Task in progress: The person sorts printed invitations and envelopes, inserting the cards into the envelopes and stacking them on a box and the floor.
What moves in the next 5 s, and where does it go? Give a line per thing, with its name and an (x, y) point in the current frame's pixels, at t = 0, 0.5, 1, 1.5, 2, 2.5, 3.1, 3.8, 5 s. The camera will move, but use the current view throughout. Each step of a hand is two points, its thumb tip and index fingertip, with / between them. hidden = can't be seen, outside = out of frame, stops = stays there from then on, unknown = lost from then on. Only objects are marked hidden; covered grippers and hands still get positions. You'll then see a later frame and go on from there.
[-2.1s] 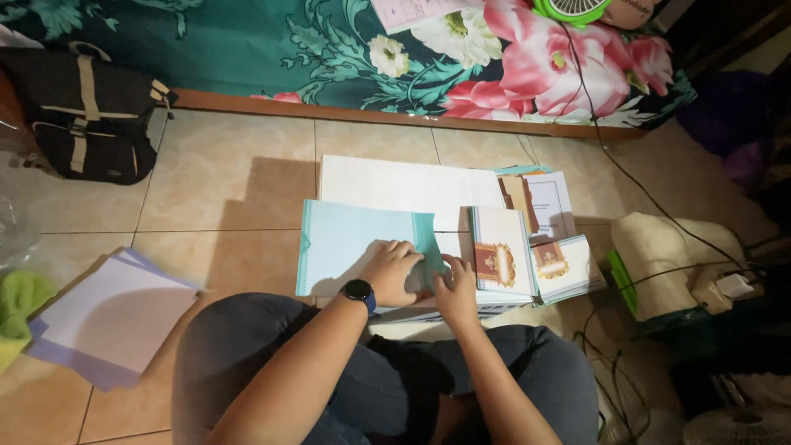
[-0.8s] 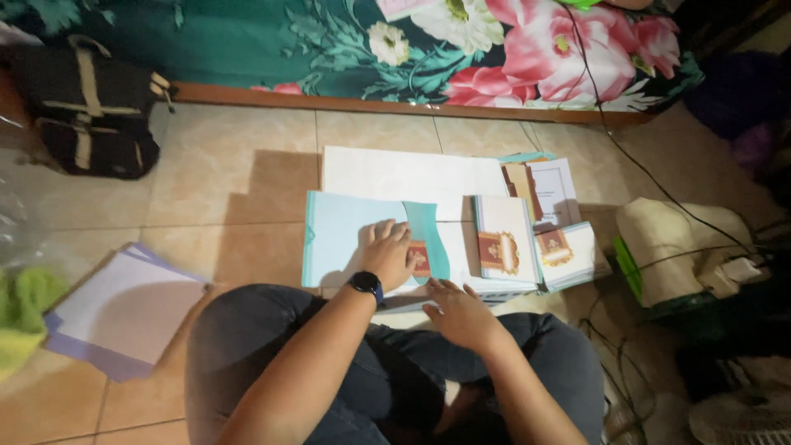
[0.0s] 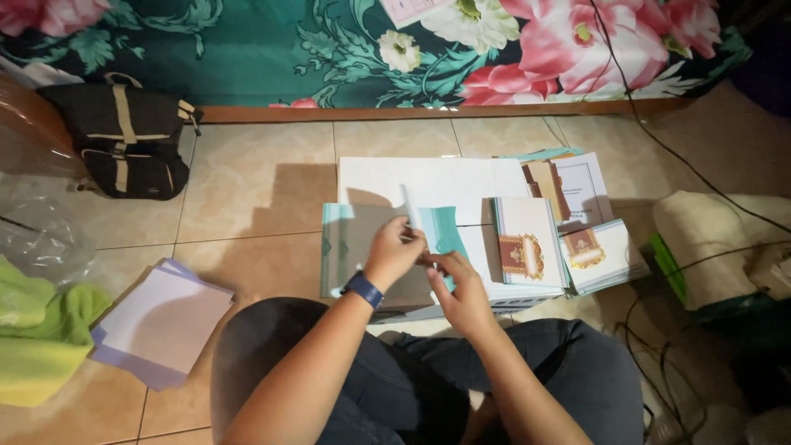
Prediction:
teal and cream invitation card with gold ornament: (393, 241) (394, 252) (395, 252) (400, 252) (402, 252) (417, 258) (534, 233) (537, 244) (537, 244)
left hand: (422, 238)/(414, 224) (389, 250)/(370, 211) (406, 243)/(401, 221) (406, 243)/(402, 221) (398, 229)/(385, 206) (395, 225)/(390, 211) (530, 253)/(506, 231) (442, 258)/(440, 230) (439, 260)/(432, 238)
right hand: (435, 273)/(427, 255) (424, 286)/(422, 267) (414, 238)/(415, 209) (429, 316)/(429, 289) (416, 248)/(426, 254) (431, 252)/(455, 232) (551, 245)/(565, 230) (457, 269)/(479, 248) (457, 278)/(450, 253)

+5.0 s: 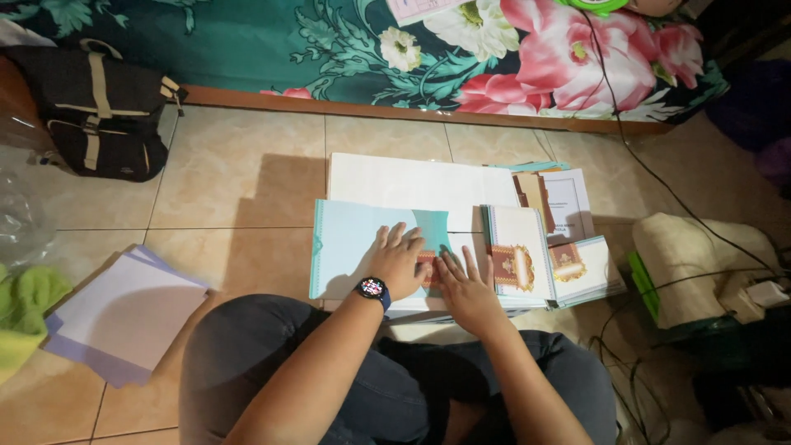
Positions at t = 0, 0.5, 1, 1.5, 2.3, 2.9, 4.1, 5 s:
teal and cream invitation card with gold ornament: (373, 250) (371, 252) (372, 255) (389, 253) (373, 258) (375, 259) (391, 263) (524, 252)
left hand: (427, 265)/(421, 243) (423, 262)/(418, 243) (425, 256)/(422, 237) (425, 240)/(412, 218) (346, 241)/(338, 224) (385, 238)/(382, 214) (386, 220)/(378, 207) (438, 292)/(435, 250)
right hand: (443, 284)/(437, 259) (430, 269)/(429, 242) (439, 279)/(451, 274) (433, 275)/(430, 258) (399, 297)/(397, 270) (399, 247)/(396, 218) (421, 287)/(424, 278) (454, 268)/(467, 252)

